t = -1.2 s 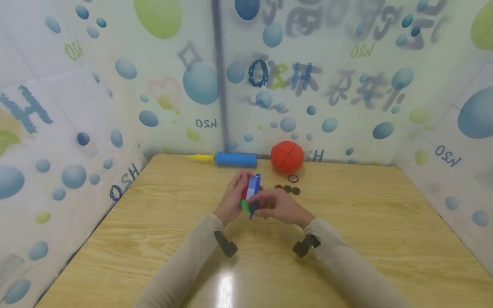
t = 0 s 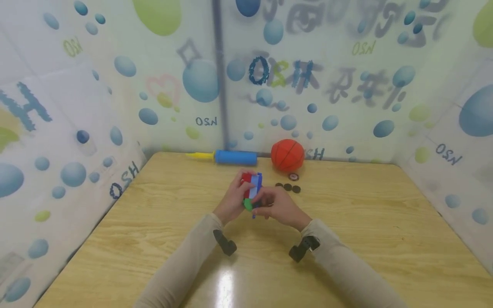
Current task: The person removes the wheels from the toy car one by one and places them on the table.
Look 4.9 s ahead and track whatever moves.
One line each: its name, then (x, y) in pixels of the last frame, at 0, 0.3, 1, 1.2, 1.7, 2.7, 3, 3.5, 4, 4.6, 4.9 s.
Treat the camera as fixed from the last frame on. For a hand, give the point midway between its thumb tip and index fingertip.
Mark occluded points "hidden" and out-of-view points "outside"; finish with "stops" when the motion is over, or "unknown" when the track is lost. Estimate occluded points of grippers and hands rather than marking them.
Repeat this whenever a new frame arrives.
red, green and blue toy block car: (251, 192) (251, 192) (251, 193) (250, 189) (247, 188) (249, 192) (252, 195) (250, 197) (251, 197) (254, 201) (256, 202)
small black toy wheel: (257, 204) (257, 205) (261, 200) (267, 193) (284, 192) (305, 192) (306, 189) (305, 189) (305, 190) hidden hidden
left hand: (251, 178) (250, 178) (250, 176) (248, 172) (245, 171) (246, 176) (250, 177) (247, 181) (248, 183) (253, 187) (256, 190)
right hand: (248, 208) (248, 208) (254, 201) (259, 195) (278, 193) (300, 193) (301, 190) (301, 191) (300, 191) (288, 189) (267, 187)

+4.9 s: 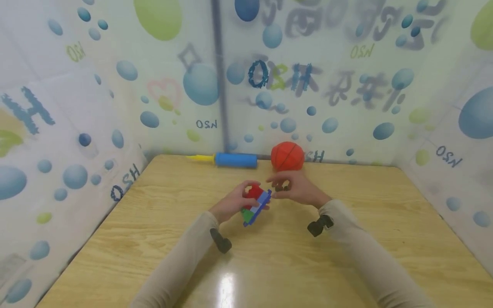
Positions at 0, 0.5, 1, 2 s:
right hand: (266, 189) (255, 195) (263, 190) (266, 194)

